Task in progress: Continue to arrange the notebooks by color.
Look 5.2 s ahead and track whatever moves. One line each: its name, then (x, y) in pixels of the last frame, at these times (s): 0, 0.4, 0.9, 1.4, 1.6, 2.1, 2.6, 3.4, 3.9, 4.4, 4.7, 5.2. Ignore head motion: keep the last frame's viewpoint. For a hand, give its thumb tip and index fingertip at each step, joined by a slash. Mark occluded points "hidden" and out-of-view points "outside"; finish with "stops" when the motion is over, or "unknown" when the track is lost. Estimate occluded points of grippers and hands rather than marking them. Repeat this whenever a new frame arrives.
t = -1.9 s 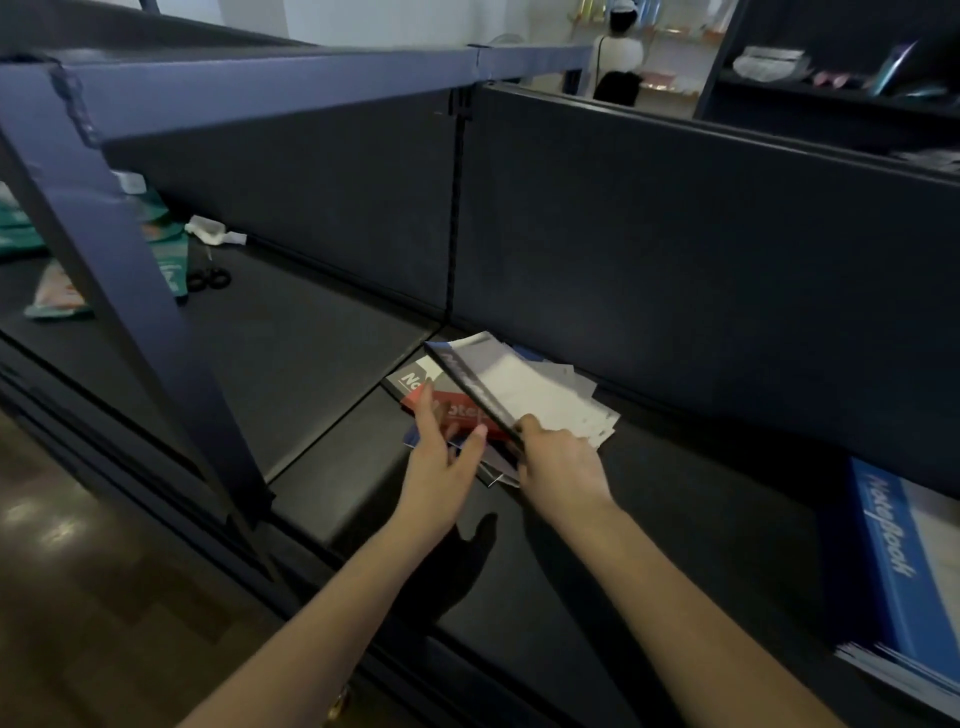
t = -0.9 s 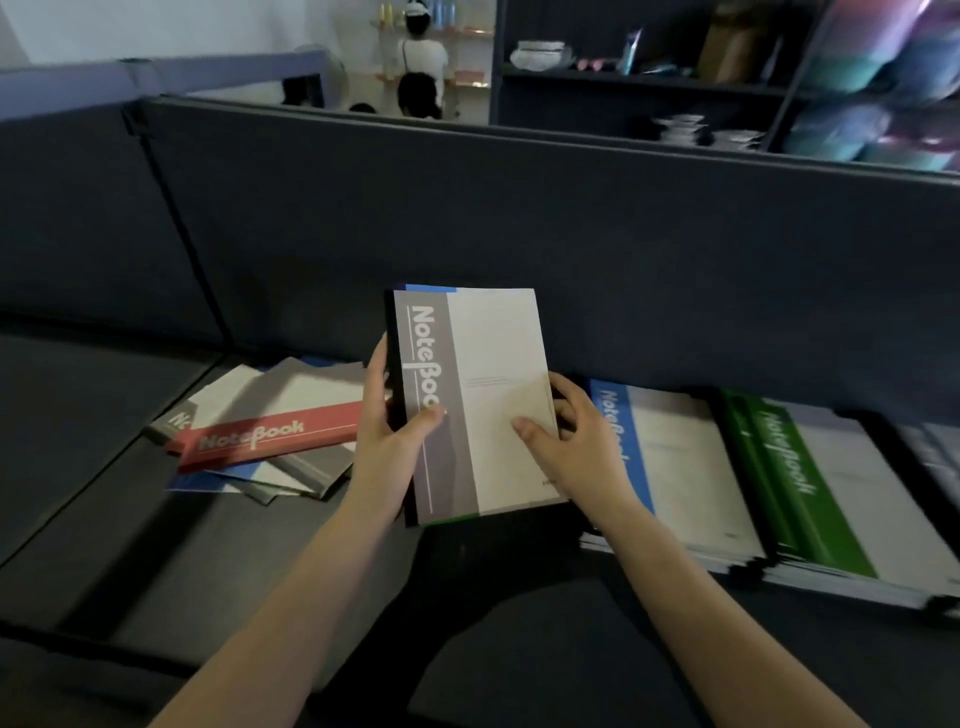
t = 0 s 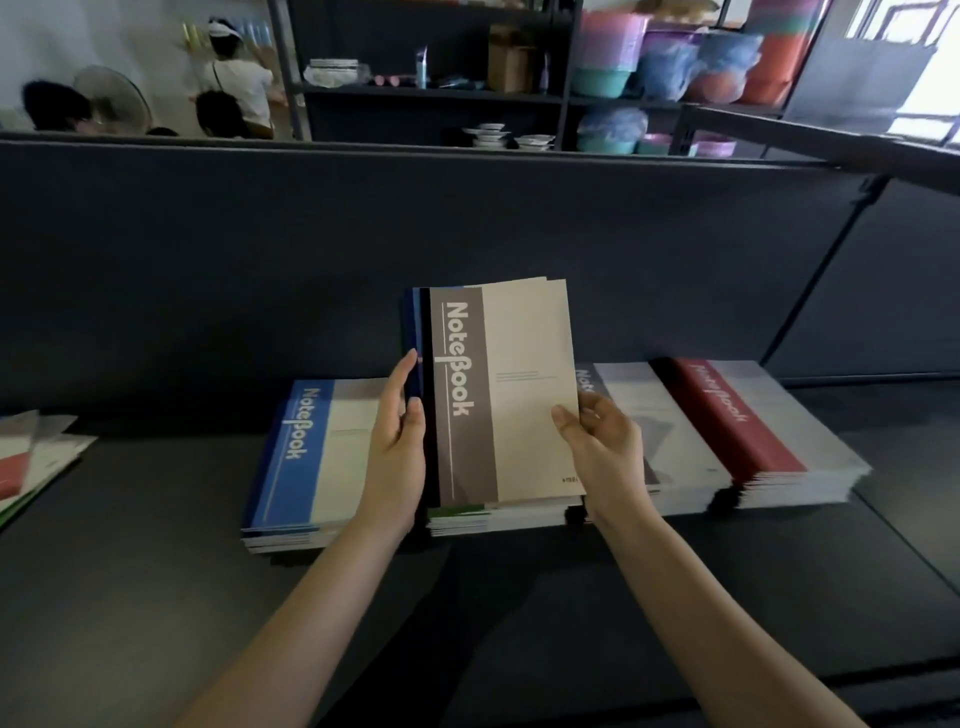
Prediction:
gray-striped notebook: (501, 392) (634, 398) (632, 420) stops
blue-striped notebook: (414, 333) (500, 387) (475, 401) (478, 409) (497, 425) (452, 418) (324, 436) (330, 447) stops
green-striped notebook: (366, 513) (471, 493) (436, 515) (376, 427) (331, 434) (265, 446) (97, 509) (334, 422) (494, 437) (491, 426) stops
left hand: (416, 396)/(420, 349) (441, 388)/(442, 344) (416, 401)/(401, 355) (385, 427)/(321, 380) (315, 433)/(239, 387) (229, 455)/(141, 412) (24, 528)/outside (289, 431)/(217, 368) (491, 476)/(462, 396) (510, 476)/(452, 390) (418, 434)/(379, 373) (125, 502)/(131, 449)
right hand: (553, 406)/(555, 396) (696, 395)/(696, 378) (606, 389)/(610, 364) (513, 410)/(536, 387) (532, 412)/(546, 380) (487, 399)/(500, 370) (372, 420)/(376, 353) (353, 415)/(364, 371) (523, 440)/(545, 385) (516, 427)/(523, 392) (486, 426)/(487, 374) (203, 453)/(198, 404)

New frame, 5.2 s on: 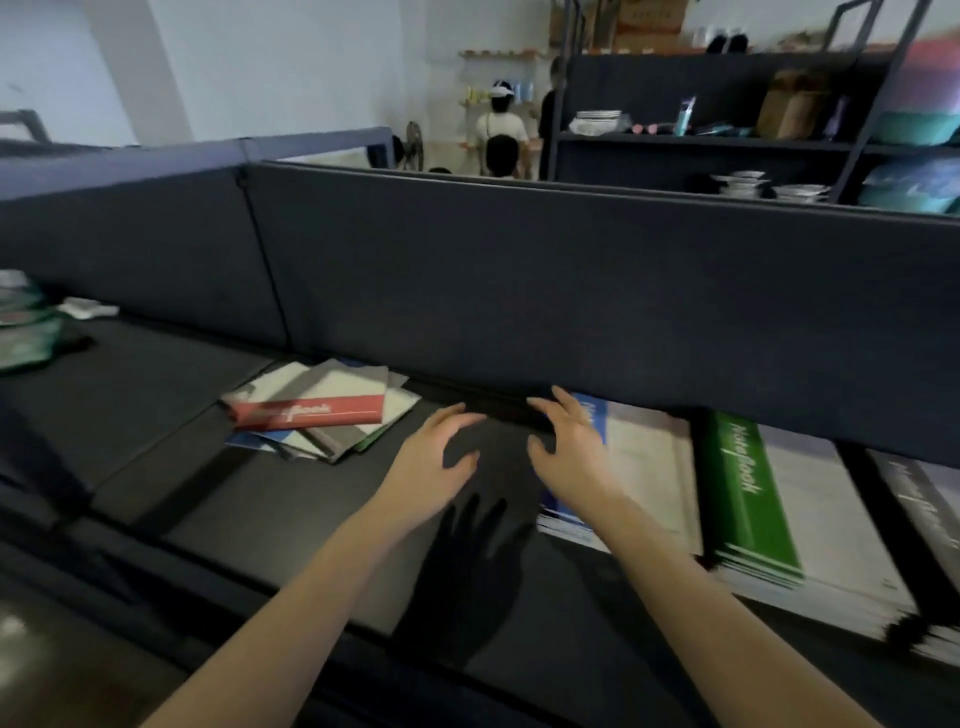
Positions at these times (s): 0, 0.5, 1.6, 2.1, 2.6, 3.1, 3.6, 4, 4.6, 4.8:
red-striped notebook: (318, 398) (318, 398) (320, 390) (319, 390) (320, 382) (292, 393) (319, 370) (419, 379) (629, 372) (684, 386)
gray-striped notebook: (339, 438) (339, 438) hidden hidden hidden (331, 396) (349, 359) (438, 394) (571, 434) (619, 449)
left hand: (479, 454)/(487, 415) (261, 450)/(276, 424) (234, 437)/(245, 419) (256, 429)/(268, 413) (241, 419)/(239, 379) (296, 397)/(250, 354) (299, 382)/(270, 327) (397, 380)/(365, 319) (541, 407)/(525, 349) (587, 416)/(573, 356)
right hand: (534, 434)/(532, 393) (332, 429)/(335, 395) (310, 421)/(345, 415) (311, 433)/(337, 399) (325, 410)/(338, 402) (293, 438)/(309, 441) (365, 402)/(390, 382) (457, 408)/(484, 392) (653, 422)/(671, 420) (711, 439)/(729, 438)

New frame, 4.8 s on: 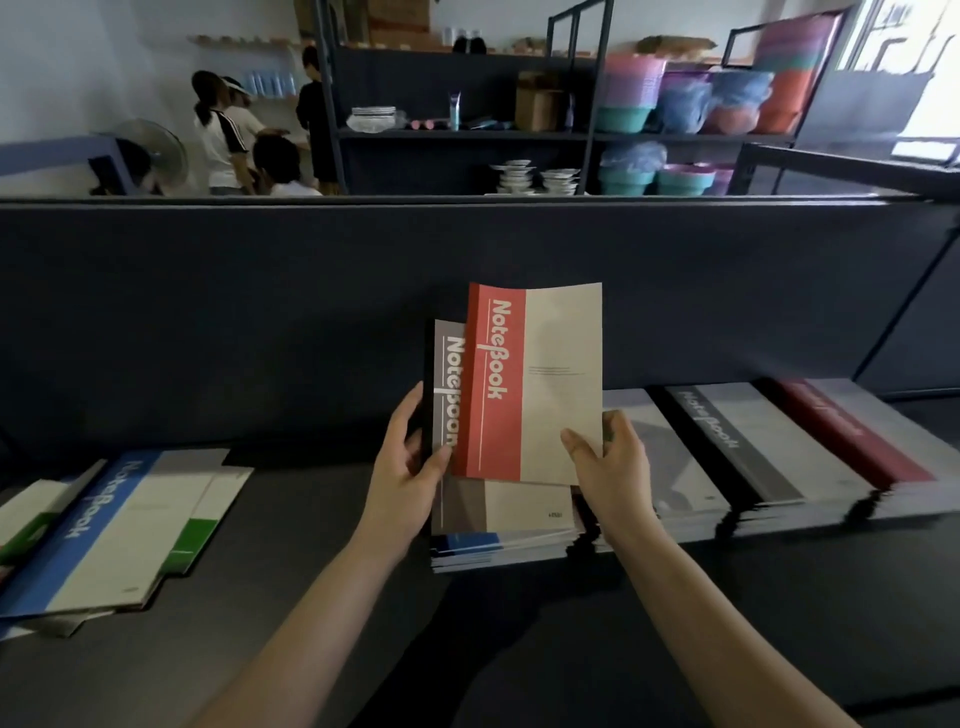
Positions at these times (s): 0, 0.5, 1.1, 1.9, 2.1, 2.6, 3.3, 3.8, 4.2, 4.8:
red-striped notebook: (533, 384) (719, 399) (902, 423) (835, 431) (841, 431) (842, 420) stops
gray-striped notebook: (492, 465) (681, 457) (778, 445) (753, 435) (758, 435) stops
left hand: (453, 442)/(422, 383) (664, 446)/(642, 386) (771, 443)/(738, 380) (835, 467)/(794, 429) (843, 468)/(793, 436) (816, 455)/(788, 423) (558, 461)/(578, 440) (160, 575)/(186, 530) outside (54, 590)/(7, 536)
right hand: (566, 426)/(580, 420) (785, 445)/(802, 435) outside (897, 434)/(891, 449) (914, 437)/(897, 432) (907, 437)/(893, 437) (624, 416)/(603, 396) (252, 498)/(238, 458) (86, 562)/(147, 504) (127, 542)/(195, 470)

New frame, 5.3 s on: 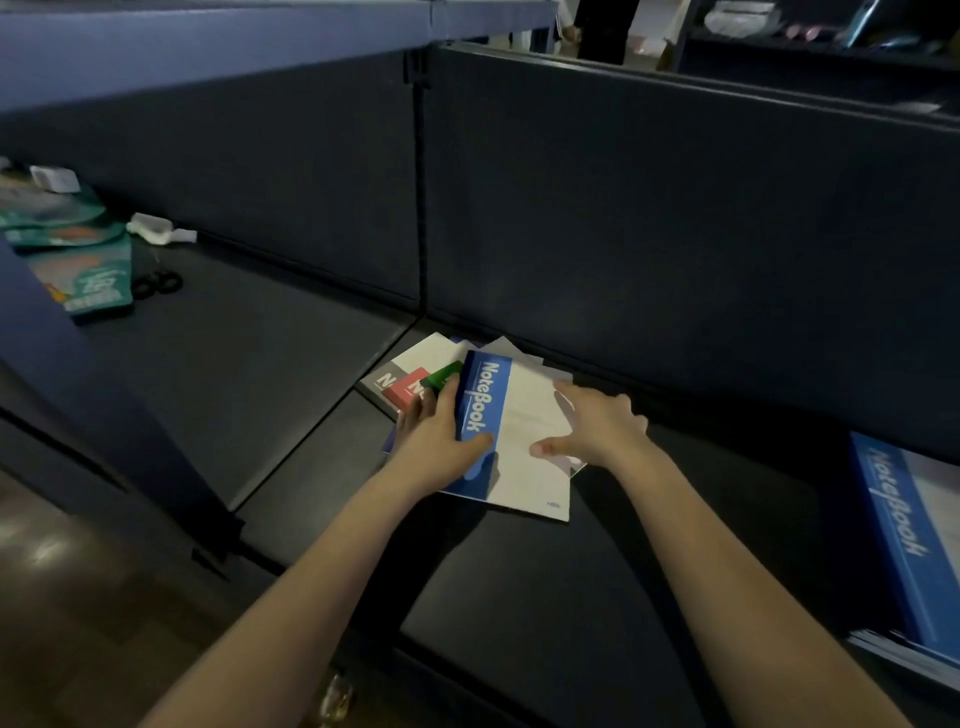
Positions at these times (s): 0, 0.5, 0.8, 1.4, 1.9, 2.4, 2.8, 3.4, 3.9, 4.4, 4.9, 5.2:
blue-striped notebook: (513, 435) (500, 461) (526, 487) (536, 505) (656, 486) outside outside stops
green-striped notebook: (458, 375) (508, 409) (515, 415) (537, 426) (660, 398) (786, 442) (878, 517) outside outside outside outside outside
left hand: (486, 432)/(454, 367) (491, 430)/(463, 390) (482, 424)/(468, 396) (504, 442)/(474, 376) (588, 386)/(585, 351) (705, 387)/(687, 348) (771, 445)/(756, 401) outside outside outside outside outside
right hand: (530, 442)/(560, 379) (524, 450)/(553, 413) (520, 460)/(548, 396) (564, 473)/(590, 407) (674, 480)/(691, 444) outside outside outside outside outside outside outside

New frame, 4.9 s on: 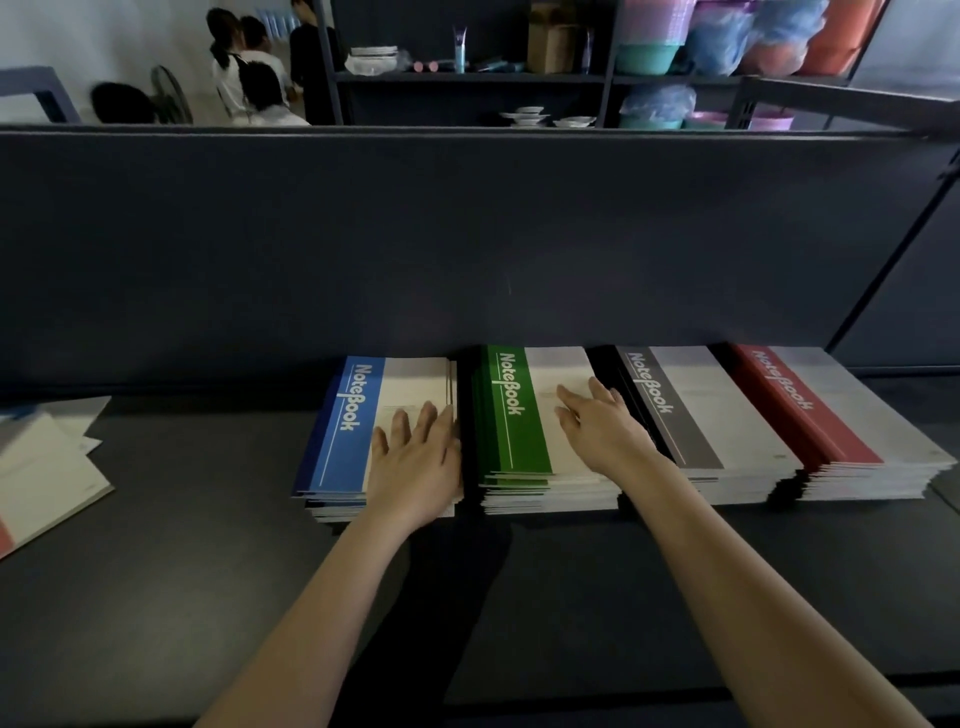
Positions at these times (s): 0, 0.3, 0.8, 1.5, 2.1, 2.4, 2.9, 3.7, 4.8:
red-striped notebook: (39, 480) (39, 480) (39, 480) (86, 493) (95, 484) (82, 495) (72, 481) (370, 405) (800, 420)
gray-striped notebook: outside outside outside outside outside outside outside (341, 331) (693, 387)
left hand: (451, 434)/(445, 396) (360, 405)/(374, 374) (128, 450)/(146, 422) outside outside outside outside (256, 395)/(254, 375) (683, 409)/(648, 353)
right hand: (561, 405)/(560, 382) (516, 391)/(522, 359) (257, 399)/(261, 363) (32, 477)/(65, 432) (1, 487)/(78, 421) (4, 478)/(92, 437) (17, 454)/(61, 421) (384, 372)/(395, 358) (854, 441)/(893, 397)

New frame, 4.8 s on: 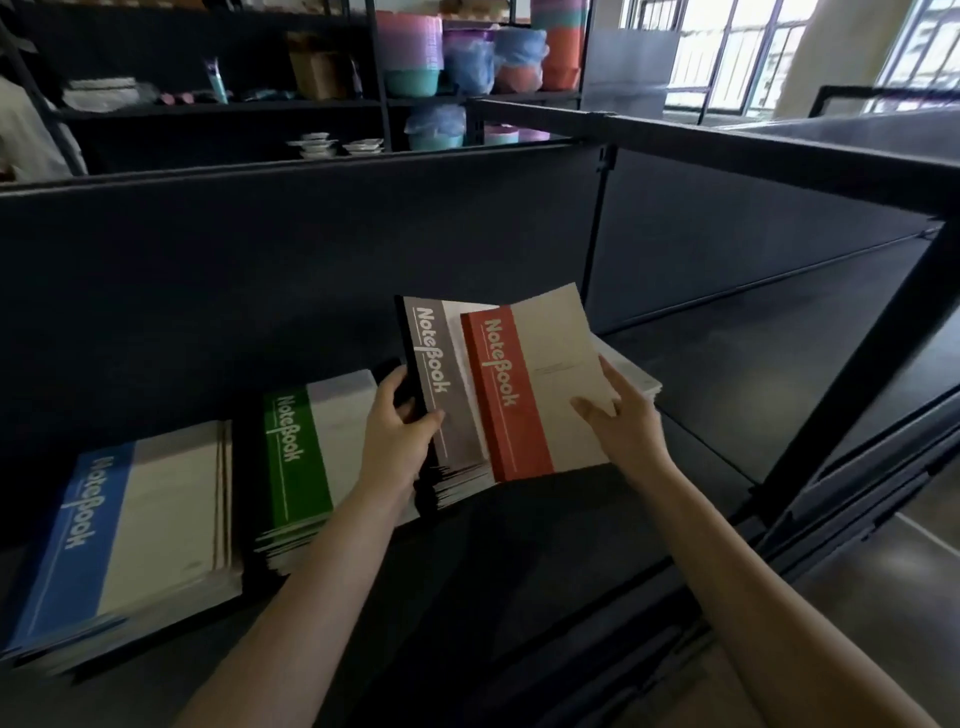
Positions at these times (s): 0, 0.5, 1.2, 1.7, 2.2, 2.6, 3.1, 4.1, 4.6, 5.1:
red-striped notebook: (540, 387) (582, 368) (568, 357) (428, 383) stops
gray-striped notebook: (458, 383) (477, 400) (474, 399) stops
blue-striped notebook: outside outside outside outside outside outside outside outside (127, 493) (143, 518)
left hand: (441, 407)/(405, 363) (512, 425)/(507, 388) (539, 432)/(513, 385) (411, 405)/(419, 387) (70, 525)/(75, 487) outside outside outside outside (88, 638)/(95, 557)
right hand: (576, 394)/(596, 351) (622, 373)/(622, 350) (585, 361)/(591, 353) (474, 341)/(477, 318) (130, 438)/(134, 395) outside outside outside (125, 481)/(164, 408) (158, 516)/(192, 478)

